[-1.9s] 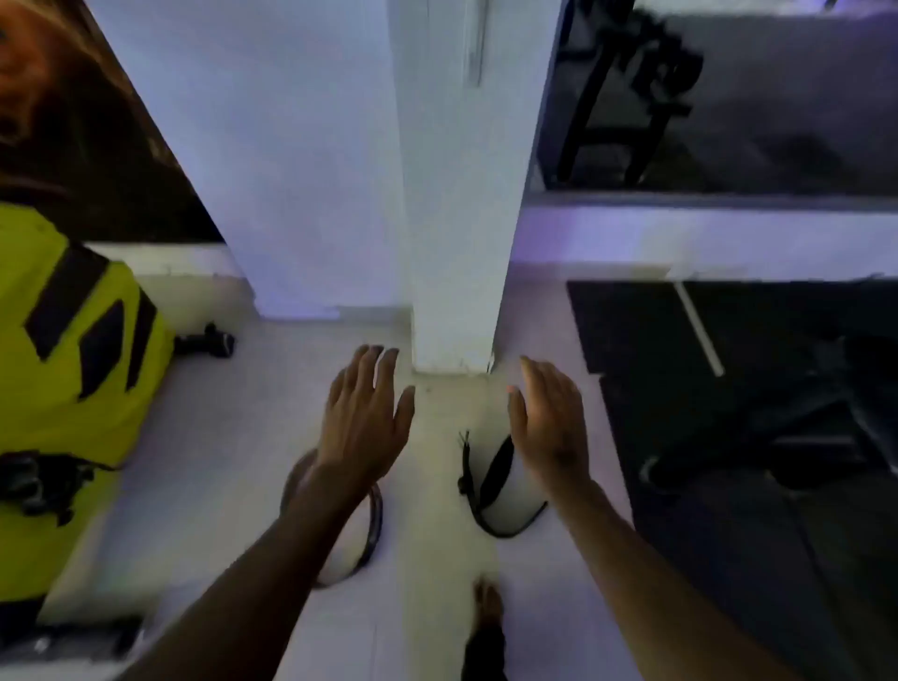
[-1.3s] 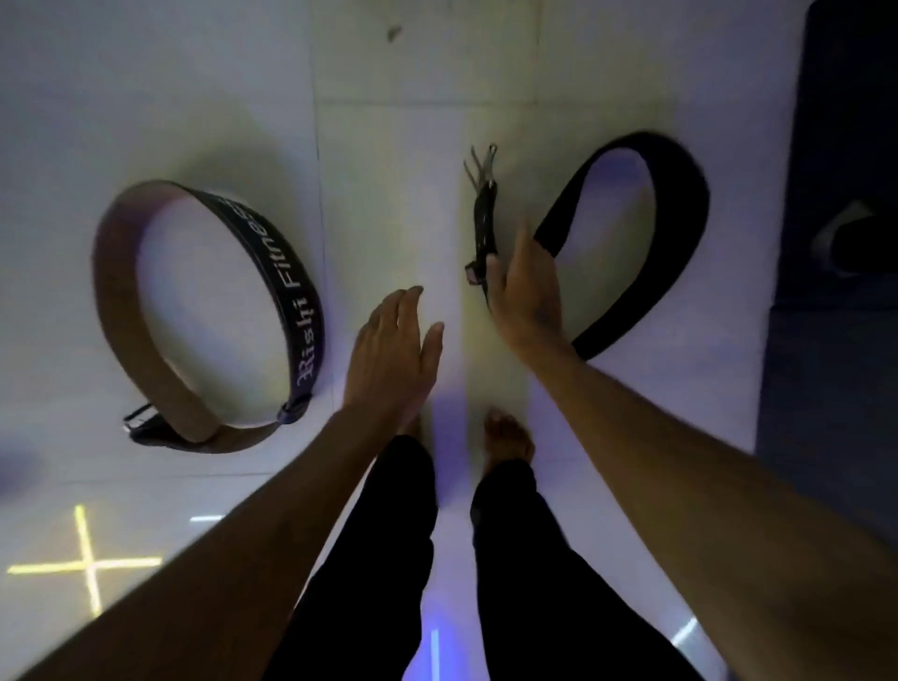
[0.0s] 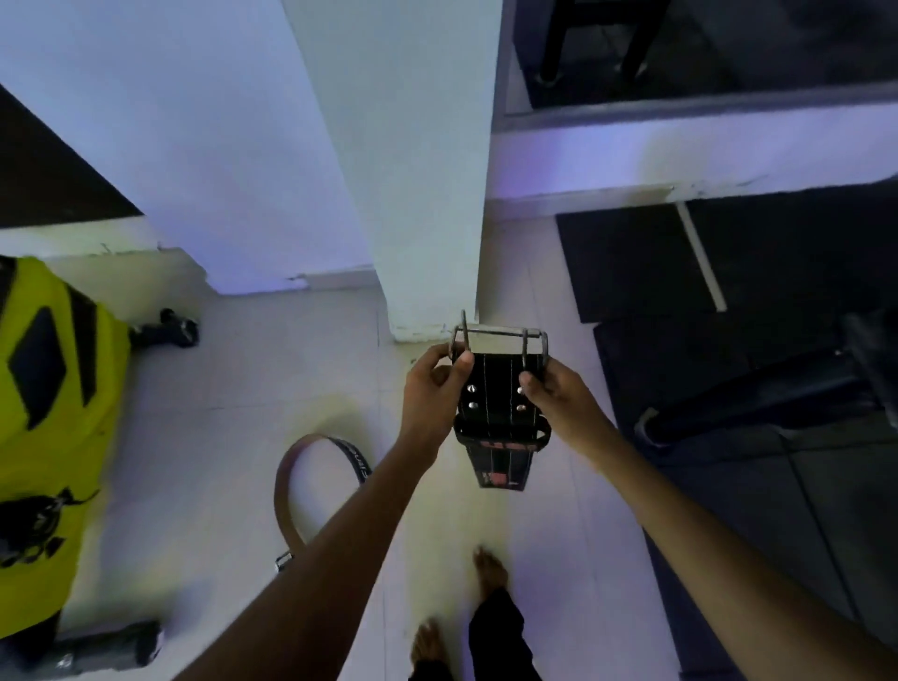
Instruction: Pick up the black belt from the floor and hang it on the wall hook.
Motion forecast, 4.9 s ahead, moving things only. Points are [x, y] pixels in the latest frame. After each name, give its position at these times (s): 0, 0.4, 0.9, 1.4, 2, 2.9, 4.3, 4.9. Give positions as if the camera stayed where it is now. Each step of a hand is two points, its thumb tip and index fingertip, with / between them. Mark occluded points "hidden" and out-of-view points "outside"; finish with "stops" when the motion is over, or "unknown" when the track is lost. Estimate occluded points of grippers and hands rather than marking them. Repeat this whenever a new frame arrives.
black USI weightlifting belt: [500, 466] [396, 602] hidden hidden hidden hidden hidden hidden
left hand: [468, 356]/[470, 355] [371, 222]/[376, 215] unknown
right hand: [511, 371]/[508, 366] [506, 232]/[476, 241] unknown

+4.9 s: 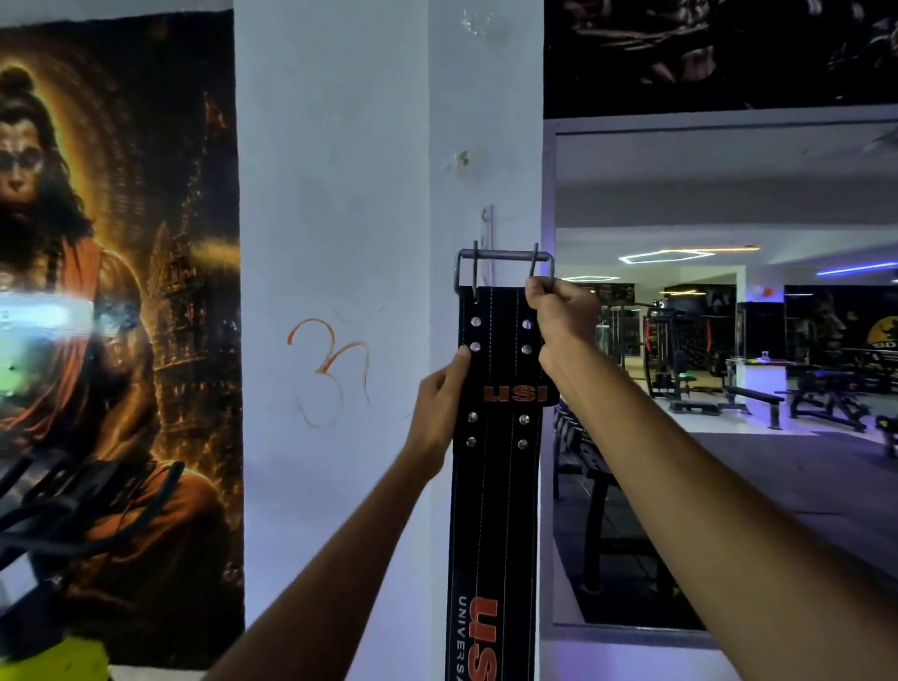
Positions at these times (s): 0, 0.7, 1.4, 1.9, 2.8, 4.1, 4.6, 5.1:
black USI weightlifting belt: [495, 541] [507, 568] [519, 582] [499, 578] [496, 494] [486, 465] [485, 465] [481, 560]
left hand: [471, 350]/[499, 366] [496, 568]/[488, 574] [497, 520]/[501, 527] [484, 346]/[469, 296] [473, 320]/[476, 312] [469, 322]/[462, 310] [468, 326]/[459, 312] [466, 360]/[470, 355]
right hand: [526, 284]/[525, 283] [532, 321]/[534, 317] [537, 336]/[538, 330] [537, 332]/[562, 335] [511, 317]/[510, 316] [497, 321]/[508, 309] [496, 325]/[508, 314] [512, 366]/[519, 351]

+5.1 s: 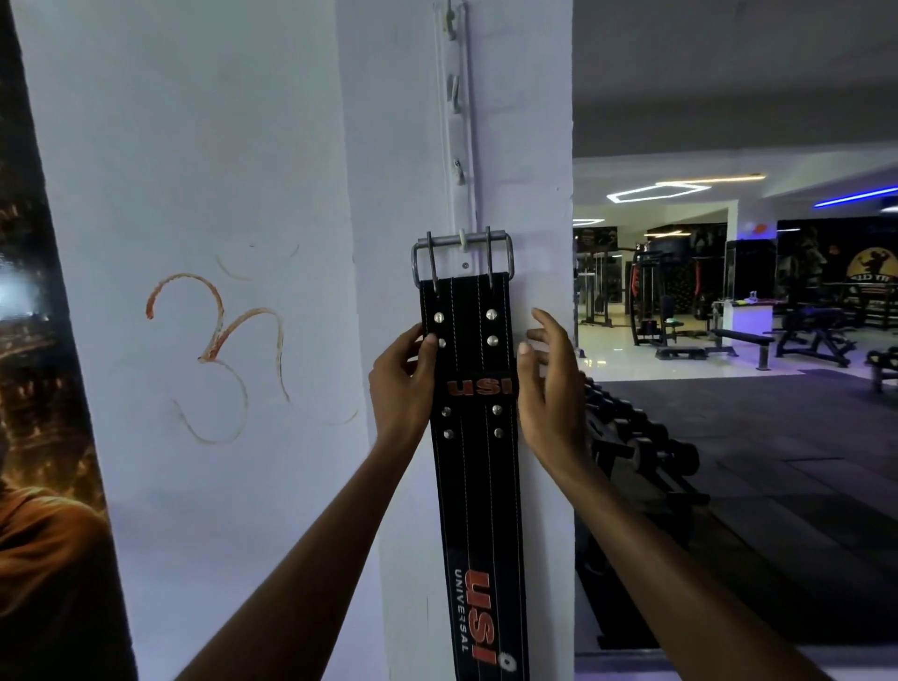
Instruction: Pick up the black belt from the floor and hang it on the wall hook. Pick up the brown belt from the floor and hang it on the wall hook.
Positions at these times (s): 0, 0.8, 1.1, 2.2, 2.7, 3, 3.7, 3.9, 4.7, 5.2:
left hand: [428, 336]/[436, 324] outside unknown
right hand: [524, 345]/[534, 312] outside outside unknown

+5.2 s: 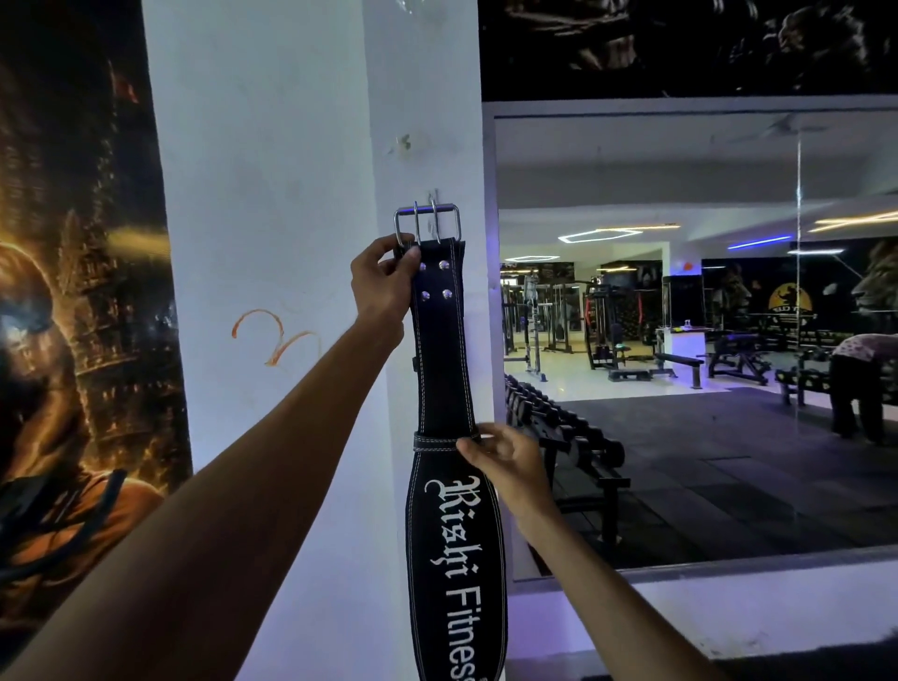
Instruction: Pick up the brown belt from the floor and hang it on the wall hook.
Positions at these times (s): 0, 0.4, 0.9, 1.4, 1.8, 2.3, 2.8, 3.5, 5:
brown-lined Rishi Fitness belt: [455, 527] [451, 534] [441, 536] [443, 527] [441, 541] [440, 554] [434, 576] [478, 495] [441, 353]
left hand: [412, 256]/[413, 246] [417, 262]/[418, 251] [417, 268]/[402, 252] [421, 356]/[429, 346] [427, 455]/[434, 446] [427, 495]/[430, 496] [389, 388]/[384, 380] [437, 311]/[444, 294] [426, 232]/[426, 230]
right hand: [460, 452]/[468, 438] [453, 489]/[462, 482] [440, 265]/[447, 248] [437, 265]/[441, 252] [451, 284]/[452, 273] [437, 299]/[438, 286] [439, 317]/[441, 305] [469, 310]/[472, 295] [441, 229]/[441, 226]

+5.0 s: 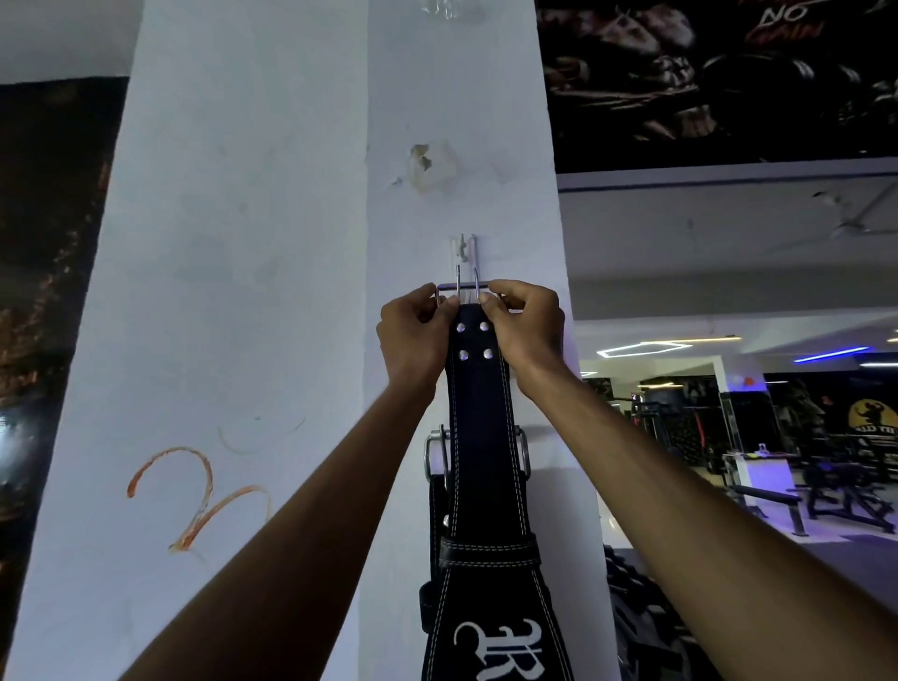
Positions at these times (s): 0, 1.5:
brown-lined Rishi Fitness belt: [491, 583] [491, 607]
left hand: [454, 299]/[455, 294] [451, 324]/[449, 319]
right hand: [485, 292]/[485, 287] [474, 309]/[493, 315]

